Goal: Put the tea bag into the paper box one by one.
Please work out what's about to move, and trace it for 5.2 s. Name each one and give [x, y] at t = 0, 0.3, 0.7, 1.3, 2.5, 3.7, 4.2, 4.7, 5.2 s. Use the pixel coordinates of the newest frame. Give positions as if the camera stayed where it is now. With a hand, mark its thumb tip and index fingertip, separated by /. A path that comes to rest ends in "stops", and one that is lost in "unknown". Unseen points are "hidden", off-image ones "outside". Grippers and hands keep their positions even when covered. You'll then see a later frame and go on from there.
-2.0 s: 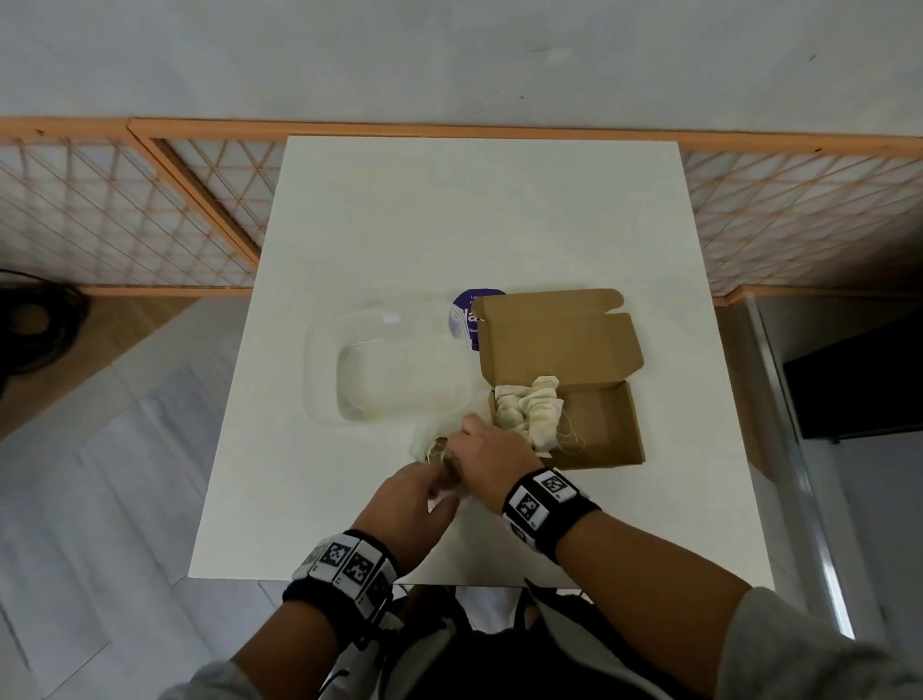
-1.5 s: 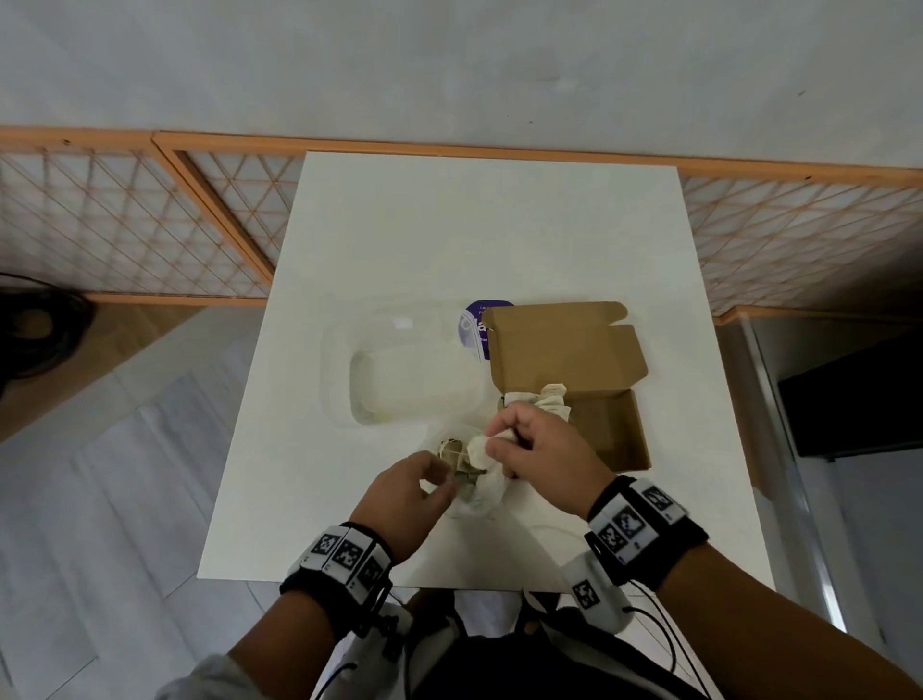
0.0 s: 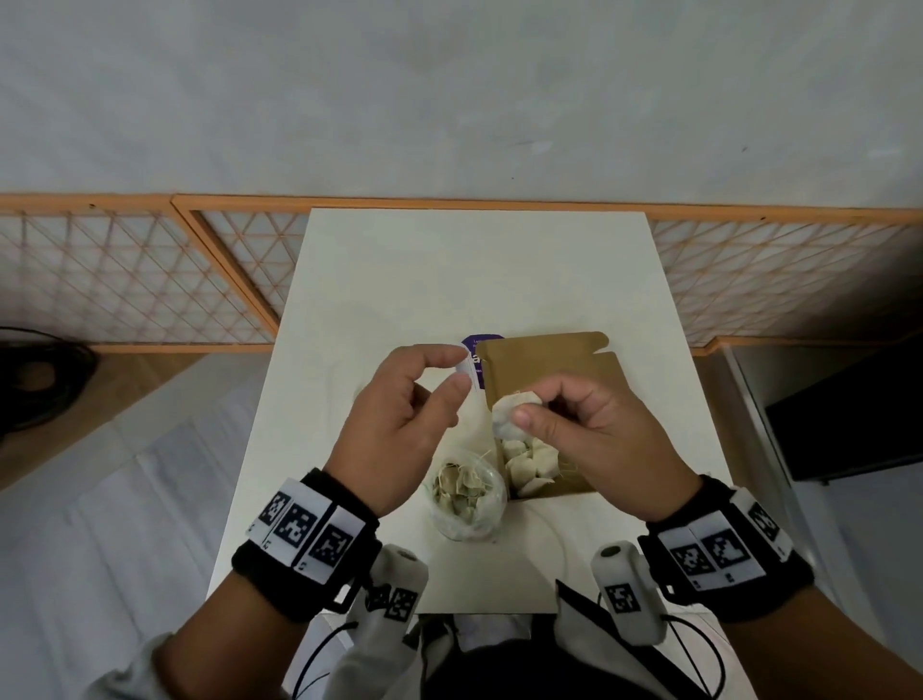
white tea bag: [512, 413] [494, 414] [443, 436] [426, 461] [477, 475] [513, 466] [535, 434] [478, 422] [418, 461]
left hand: [462, 378]/[462, 356] [487, 398]/[490, 391] [433, 409]/[434, 420] [421, 447]/[422, 456] [511, 475]/[506, 475] [552, 477]/[553, 480] [529, 406]/[531, 413] [472, 389]/[475, 362] [405, 443]/[410, 453]
right hand: [522, 410]/[523, 420] [495, 404]/[493, 413] [494, 445]/[479, 428] [493, 450]/[487, 450] [532, 358]/[508, 367] [543, 411]/[534, 422] [551, 380]/[547, 398] [490, 382]/[487, 399] [463, 478]/[468, 493]

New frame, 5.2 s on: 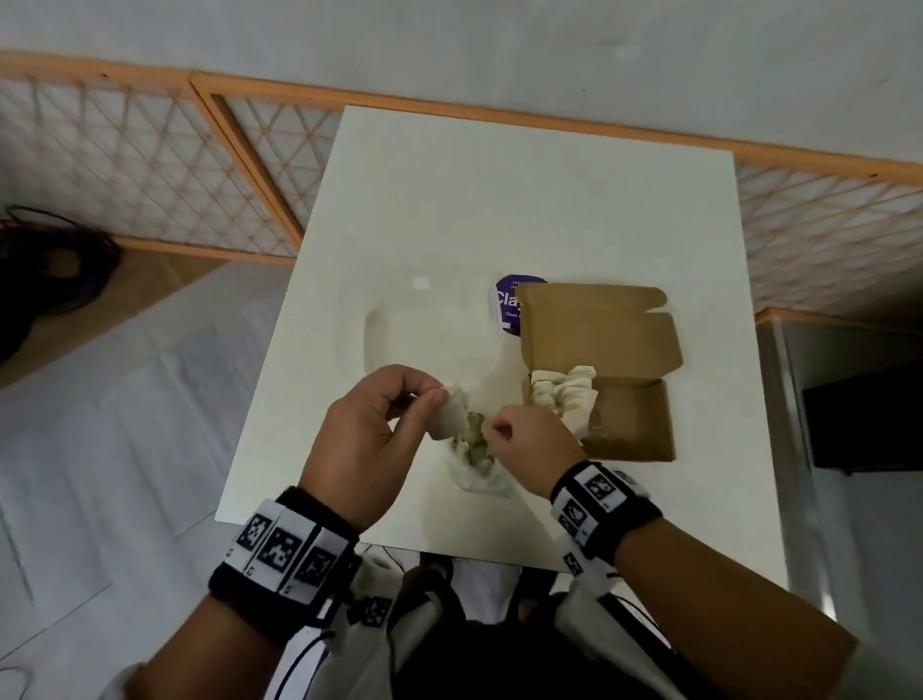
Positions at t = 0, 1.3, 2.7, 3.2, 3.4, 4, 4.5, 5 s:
white tea bag: [448, 414] [442, 445] [668, 453] [659, 444] [653, 423] [656, 417] [640, 396] [663, 389]
white tea bag: hidden [517, 406] [673, 359] [658, 342] [665, 331] [674, 367] hidden hidden
left hand: [436, 393]/[440, 404] [434, 426]/[440, 441] [665, 418]/[662, 427] [660, 406]/[658, 420] [637, 401]/[645, 410] [651, 380]/[656, 388] [628, 357]/[627, 359] [663, 362]/[656, 360]
right hand: [488, 430]/[491, 446] [533, 395]/[534, 413] [780, 289]/[764, 238] [697, 337]/[679, 359] [699, 333]/[687, 360] [700, 374]/[696, 403] [680, 379]/[656, 345] [665, 379]/[671, 401]

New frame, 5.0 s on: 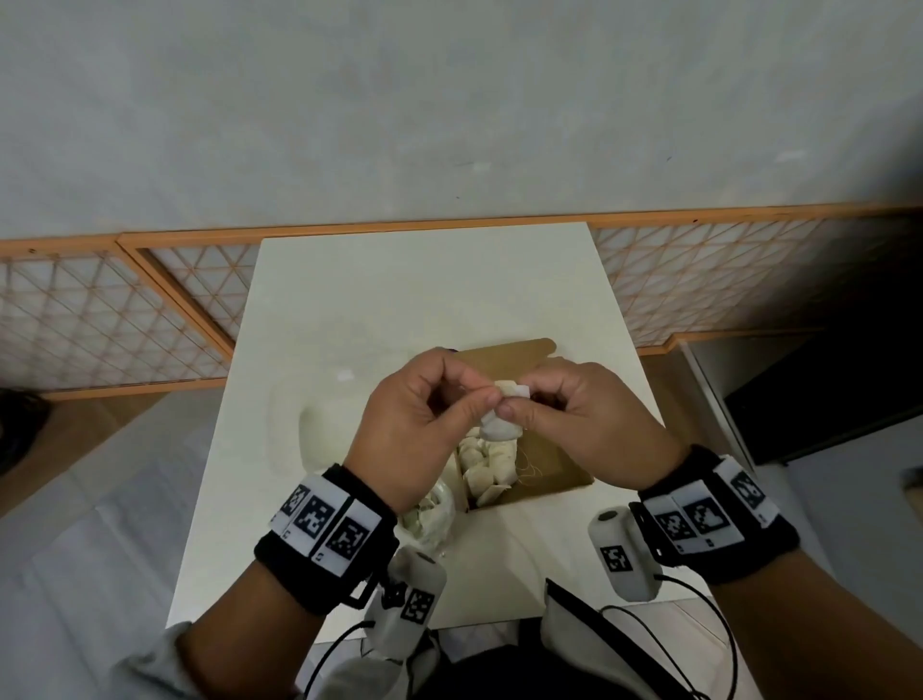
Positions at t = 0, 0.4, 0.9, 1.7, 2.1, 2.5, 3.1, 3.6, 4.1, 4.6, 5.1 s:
white tea bag: [503, 414] [545, 465] [506, 477] [499, 479] [497, 473] [497, 473] hidden hidden hidden hidden hidden
white tea bag: hidden hidden hidden hidden hidden hidden [389, 496] [392, 458] [418, 451] [449, 442] [433, 426]
left hand: [493, 394]/[484, 393] [432, 475]/[430, 480] [414, 513]/[408, 521] [416, 513]/[419, 515] [435, 507]/[433, 498] [414, 487]/[402, 497] [381, 473]/[402, 476] [392, 431]/[403, 392] [393, 425]/[412, 409] [452, 416]/[470, 421] [463, 413]/[453, 415]
right hand: [505, 407]/[519, 423] [552, 455]/[552, 459] [508, 472]/[519, 477] [500, 466]/[502, 457] [447, 511]/[441, 503] [440, 519]/[434, 502] [447, 459]/[419, 425] [445, 418]/[425, 433] [457, 367]/[428, 376] [479, 316]/[453, 323] [487, 353]/[473, 322]

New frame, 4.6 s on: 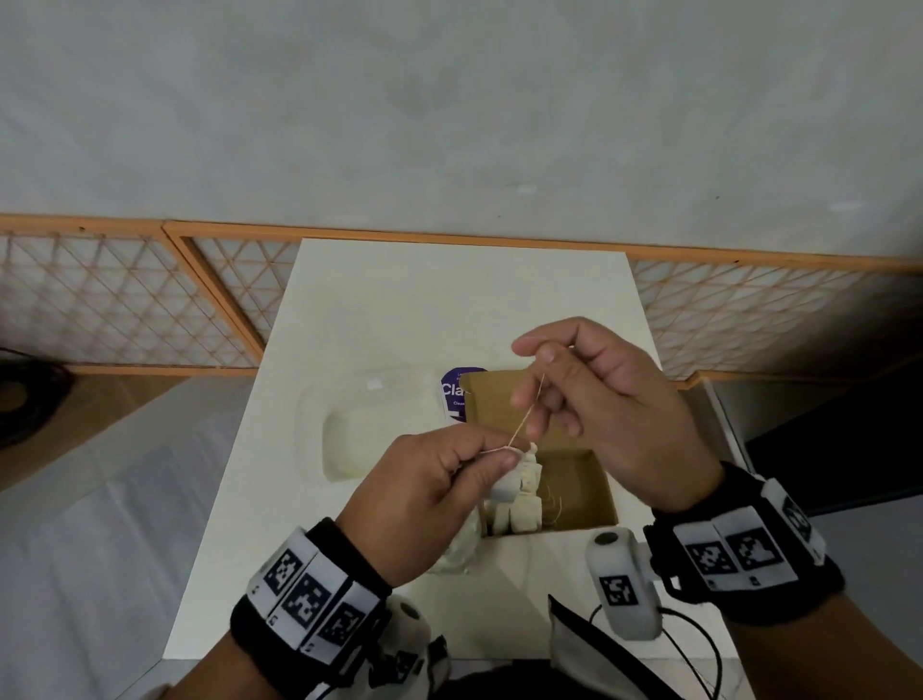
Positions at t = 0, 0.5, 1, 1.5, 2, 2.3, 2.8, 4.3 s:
white tea bag: [503, 481] [492, 464] [500, 456] [503, 428] [477, 455] [489, 442] [511, 418] [464, 462]
left hand: [508, 453]/[524, 460] [524, 453]/[515, 455] [505, 407]/[500, 413] [484, 405]/[487, 366] [493, 396]/[489, 385] [494, 382]/[497, 368] [486, 402]/[495, 403] [468, 441]/[471, 414]
right hand: [546, 354]/[517, 358] [551, 393]/[537, 358] [510, 424]/[505, 435] [514, 420]/[519, 443] [484, 434]/[477, 454] [483, 432]/[469, 429] [516, 419]/[512, 437] [476, 445]/[442, 435]

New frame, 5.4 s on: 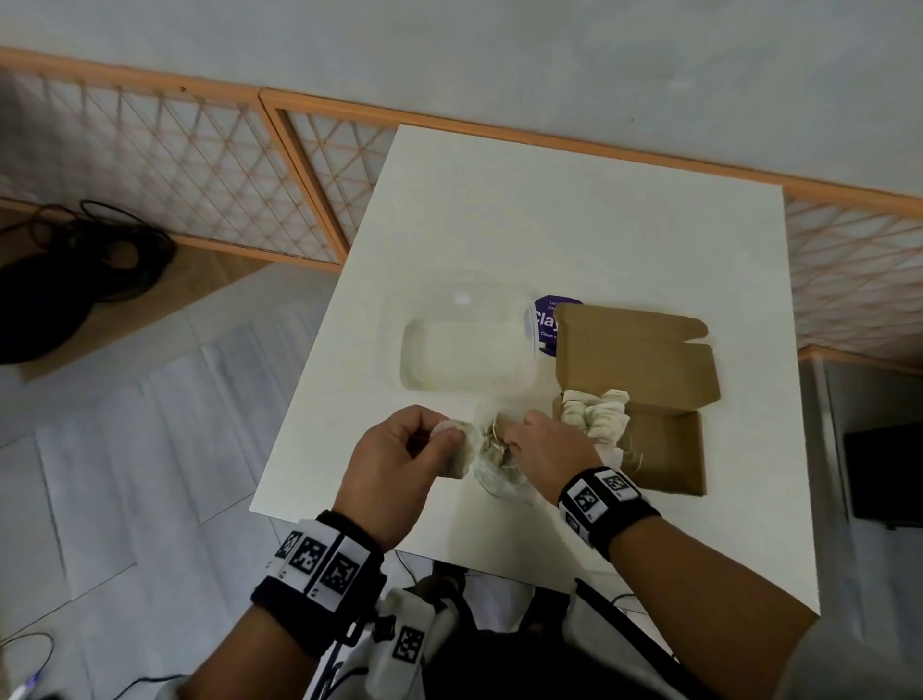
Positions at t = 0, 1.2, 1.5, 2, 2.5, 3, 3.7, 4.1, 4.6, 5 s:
white tea bag: [456, 447] [528, 448] [661, 472] [796, 517] [796, 490] [800, 432] [739, 423] [685, 450] [659, 460] [637, 461]
white tea bag: hidden [597, 431] [682, 402] [776, 428] [720, 399] [716, 365] hidden hidden hidden hidden
left hand: [450, 433]/[453, 441] [540, 452]/[536, 456] [642, 468]/[657, 457] [738, 497]/[733, 496] [704, 440]/[721, 453] [695, 397]/[713, 400] [681, 398]/[682, 390] [616, 436]/[613, 432] [611, 453]/[602, 434] [603, 443]/[601, 440]
right hand: [516, 438]/[512, 441] [648, 362]/[641, 377] [747, 327]/[736, 352] [844, 274]/[829, 297] [794, 326]/[772, 293] [743, 367]/[727, 385] [681, 436]/[670, 398] [654, 447]/[677, 476] [637, 467]/[659, 490] [612, 470]/[643, 487]

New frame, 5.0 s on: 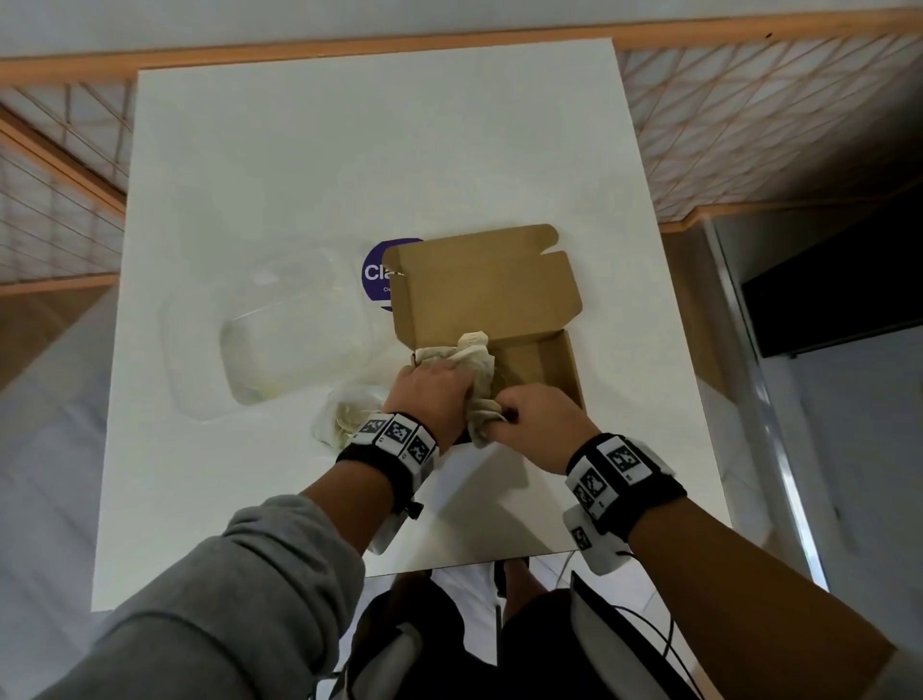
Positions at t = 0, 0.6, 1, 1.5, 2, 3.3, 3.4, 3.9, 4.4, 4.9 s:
white tea bag: [485, 419] [471, 417] [474, 407] [474, 407] [475, 406] [444, 425] [444, 425] [444, 425] [444, 425] hidden
white tea bag: hidden hidden hidden hidden hidden hidden hidden hidden [363, 428] [344, 417]
left hand: [471, 395]/[471, 391] [465, 385]/[460, 384] [467, 377]/[466, 360] [470, 432]/[442, 420] [482, 414]/[442, 390] [394, 427]/[388, 428] [373, 445]/[368, 443] [367, 462]/[370, 454] [342, 463]/[343, 448] [332, 429]/[341, 406]
right hand: [483, 425]/[514, 435] [466, 428]/[483, 431] [468, 409]/[472, 402] [490, 415]/[492, 423] [489, 408]/[486, 402] [508, 400]/[506, 414] [487, 405]/[486, 409] [375, 441]/[375, 436] [364, 418]/[367, 414] [363, 393]/[359, 423]

